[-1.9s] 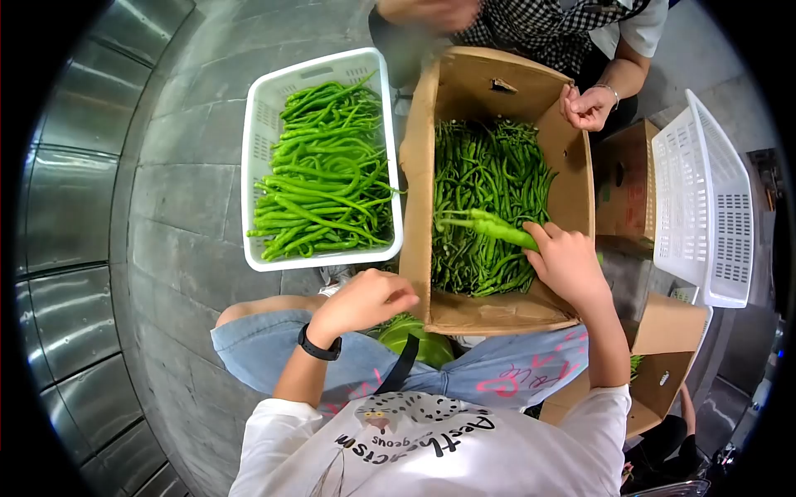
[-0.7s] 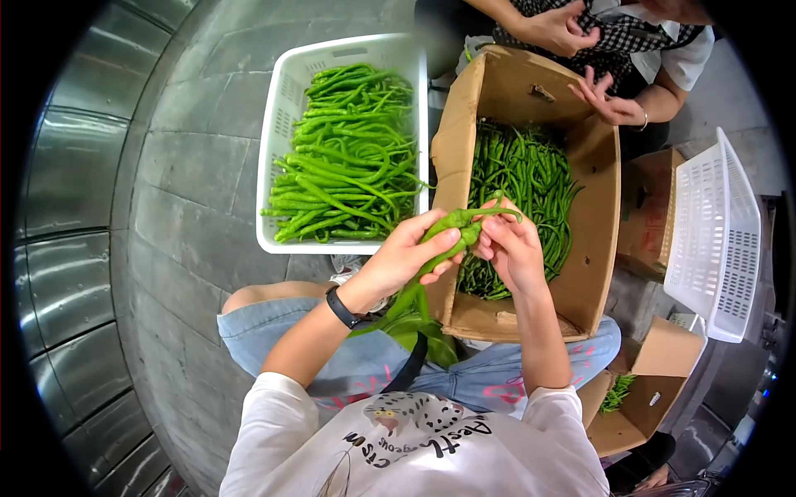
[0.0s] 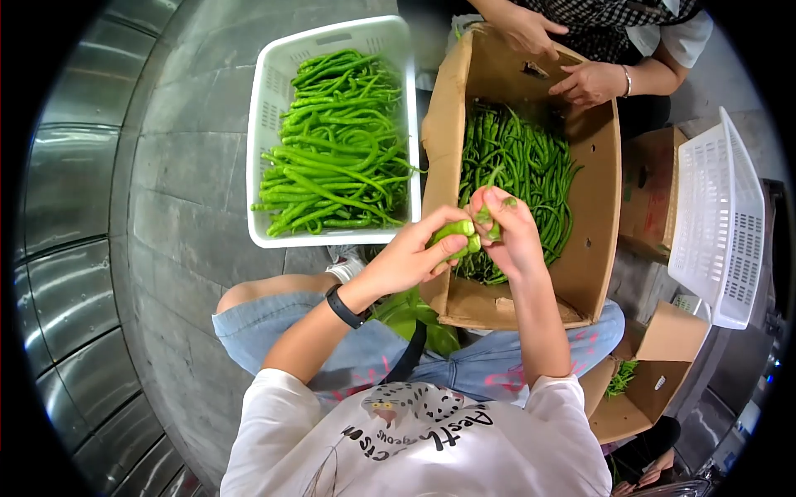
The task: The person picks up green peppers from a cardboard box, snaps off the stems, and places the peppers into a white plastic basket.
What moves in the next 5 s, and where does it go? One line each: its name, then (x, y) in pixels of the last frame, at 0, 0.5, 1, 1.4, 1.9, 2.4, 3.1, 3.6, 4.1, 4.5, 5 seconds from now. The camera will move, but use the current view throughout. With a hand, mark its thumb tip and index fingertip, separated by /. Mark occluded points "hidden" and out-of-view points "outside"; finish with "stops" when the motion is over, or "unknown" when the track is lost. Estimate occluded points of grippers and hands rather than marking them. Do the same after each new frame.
bunch of green peppers: (435, 248) (281, 170) (326, 175) hidden hidden hidden hidden hidden hidden hidden hidden
bunch of green peppers: hidden hidden hidden hidden hidden hidden hidden (565, 215) (543, 241) (556, 247) (515, 271)
left hand: (467, 240)/(470, 227) (211, 135)/(215, 133) (289, 153)/(242, 148) (355, 143)/(350, 110) (383, 184)/(388, 162) (393, 183)/(399, 162) (391, 190)/(396, 171) (397, 200)/(404, 181) (405, 219)/(413, 203) (500, 281)/(496, 271) (477, 227)/(487, 229)
right hand: (490, 191)/(478, 208) (503, 243)/(512, 245) (517, 243)/(523, 237) (509, 212)/(504, 206) (514, 220)/(511, 216) (511, 202)/(501, 192) (511, 216)/(509, 212) (521, 225)/(519, 219) (549, 254)/(556, 232) (552, 261)/(549, 253) (553, 298)/(545, 281)

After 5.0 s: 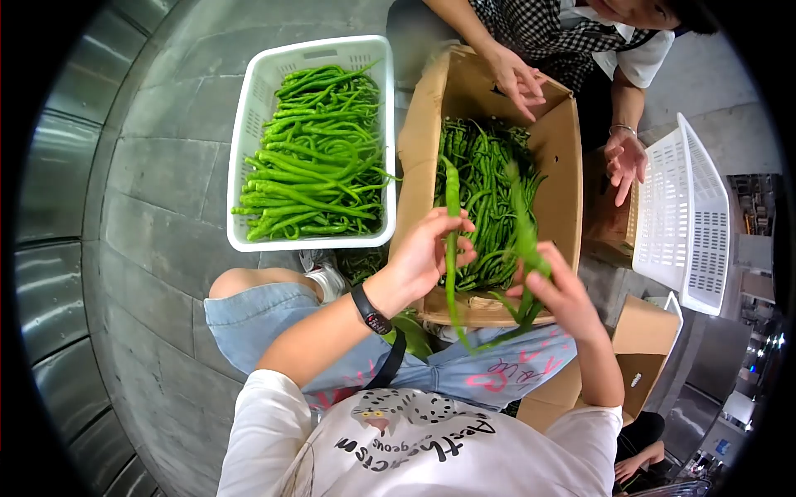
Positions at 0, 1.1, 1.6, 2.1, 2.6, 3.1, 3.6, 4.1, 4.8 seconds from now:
bunch of green peppers: (491, 255) (436, 238) (442, 239) (408, 235) (415, 238) (417, 237) (296, 182) (286, 87) (332, 111)
left hand: (456, 217)/(465, 219) (443, 214)/(456, 215) (455, 216)/(456, 208) (428, 198)/(431, 197) (446, 210)/(449, 204) (450, 235)/(452, 219) (262, 115)/(281, 103) (228, 77)/(236, 77) (304, 100)/(289, 101)
right hand: (528, 275)/(519, 262) (461, 171)/(457, 197) (464, 176)/(456, 188) (480, 190)/(470, 194) (451, 222)/(446, 225) (471, 206)/(460, 224) (476, 232)/(487, 253) (489, 241)/(493, 246) (459, 235)/(463, 236)

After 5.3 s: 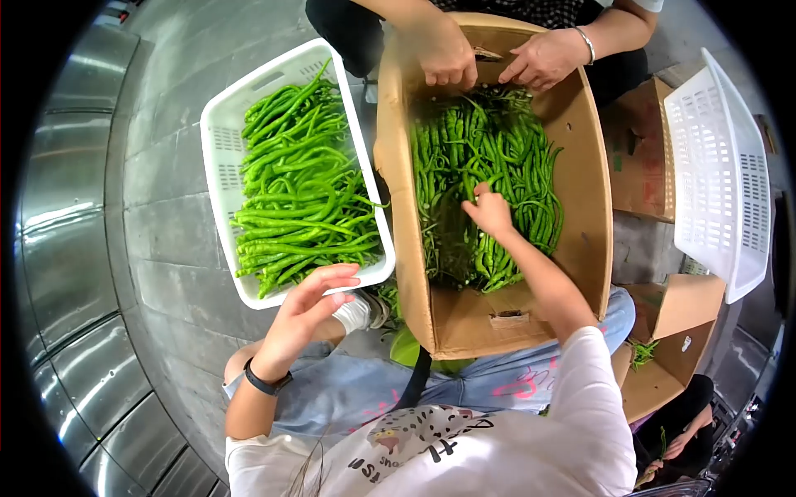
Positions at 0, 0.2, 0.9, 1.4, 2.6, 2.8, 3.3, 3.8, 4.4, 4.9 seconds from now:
bunch of green peppers: hidden hidden hidden (576, 278) (390, 313) (385, 315) (409, 315) (258, 315) (237, 283) (349, 309)
left hand: (344, 296)/(355, 271) (341, 286)/(355, 271) (364, 295)/(372, 286) (428, 334)/(444, 334) (404, 296)/(421, 267) (403, 297)/(426, 276) (425, 296)/(436, 271) (241, 273)/(263, 240) (233, 250)/(241, 237) (369, 289)/(390, 283)
right hand: (466, 203)/(479, 196) (492, 195)/(500, 190) (485, 195)/(489, 204) (550, 278)/(549, 272) (435, 249)/(423, 258) (443, 250)/(438, 265) (429, 250)/(429, 263) (467, 287)/(476, 276) (443, 203)/(464, 203) (514, 245)/(513, 229)

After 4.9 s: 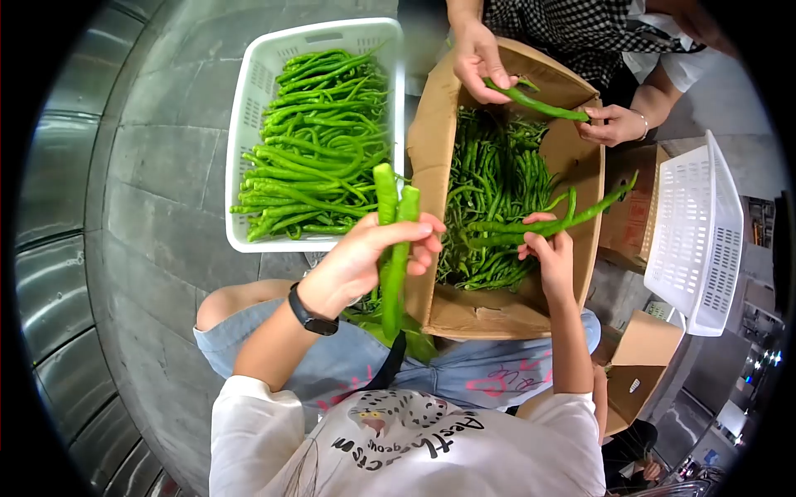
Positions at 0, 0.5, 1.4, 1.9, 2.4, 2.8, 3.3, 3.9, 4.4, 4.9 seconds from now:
bunch of green peppers: (394, 242) (463, 282) (441, 258) (431, 253) (440, 263) (442, 263) (431, 258) (340, 184) (358, 178) (394, 222)
left hand: (426, 224)/(439, 228) (472, 230)/(491, 240) (468, 228)/(476, 195) (469, 231)/(477, 213) (470, 250)/(488, 239) (479, 239)/(492, 223) (468, 235)/(482, 216) (378, 173)/(375, 123) (400, 181)/(382, 142) (411, 217)/(431, 174)
right hand: (527, 235)/(528, 222) (462, 337)/(487, 309) (547, 232)/(543, 209) (485, 164)/(487, 186) (512, 177)/(508, 204) (503, 185)/(495, 200) (510, 175)/(501, 197) (483, 246)/(489, 237) (480, 233)/(485, 215) (460, 208)/(475, 188)

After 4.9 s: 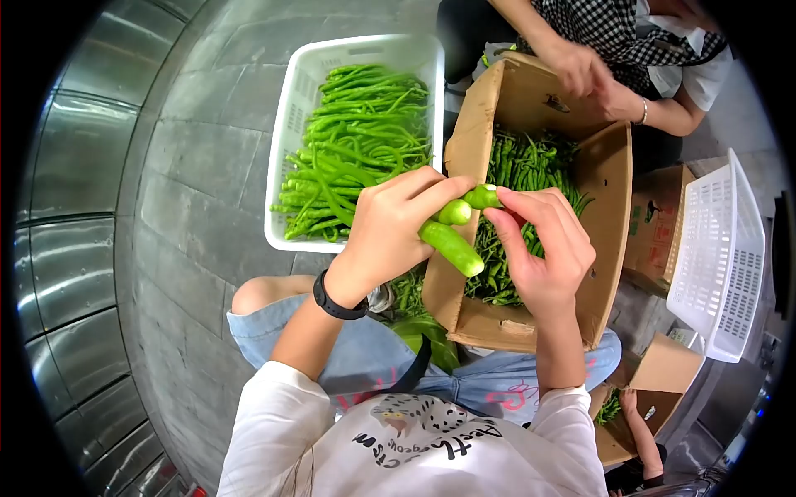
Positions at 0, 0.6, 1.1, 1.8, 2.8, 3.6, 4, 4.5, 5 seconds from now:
bunch of green peppers: (433, 221) (442, 226) (432, 222) (304, 174) (355, 133) stops
bunch of green peppers: hidden hidden hidden hidden hidden hidden hidden (517, 162) (527, 217)
left hand: (448, 220)/(467, 181) (447, 227)/(470, 193) (457, 222)/(470, 196) (234, 131)/(244, 100) (327, 121)/(317, 123) (396, 186)/(397, 160) (409, 191)/(416, 178) (423, 196)/(428, 180) (490, 252)/(492, 209)
right hand: (492, 212)/(506, 193) (513, 217)/(518, 209) (530, 222)/(538, 198) (540, 245)/(545, 230) (534, 266)/(540, 258) (506, 229)/(512, 219) (494, 177)/(510, 176) (502, 174)/(505, 176) (502, 234)/(512, 218)

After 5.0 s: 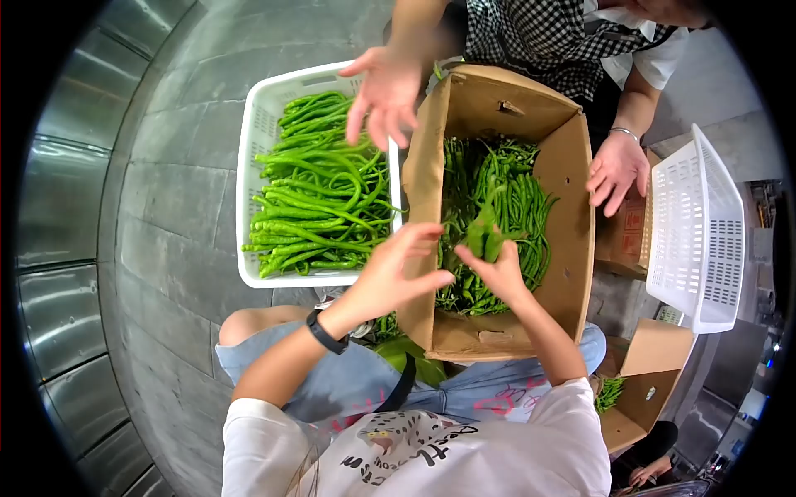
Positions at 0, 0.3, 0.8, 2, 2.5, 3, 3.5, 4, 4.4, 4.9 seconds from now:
bunch of green peppers: (485, 231) (439, 269) (425, 285) (439, 302) (443, 313) (390, 284) (349, 272) (359, 256) (368, 258) (363, 252)
left hand: (446, 275)/(444, 233) (468, 285)/(468, 276) (451, 277)/(448, 268) (461, 318)/(466, 300) (462, 347)/(469, 330) (378, 264)/(404, 256) (294, 210)/(316, 202) (317, 185)/(329, 189) (327, 182)/(333, 194) (308, 172)/(314, 187)
right hand: (461, 252)/(470, 235) (452, 315)/(464, 276) (500, 284)/(514, 274) (476, 251)/(458, 232) (450, 250)/(442, 271) (468, 244)/(468, 254) (431, 319)/(423, 287) (423, 290)/(426, 282) (430, 274)/(422, 290) (436, 265)/(416, 276)

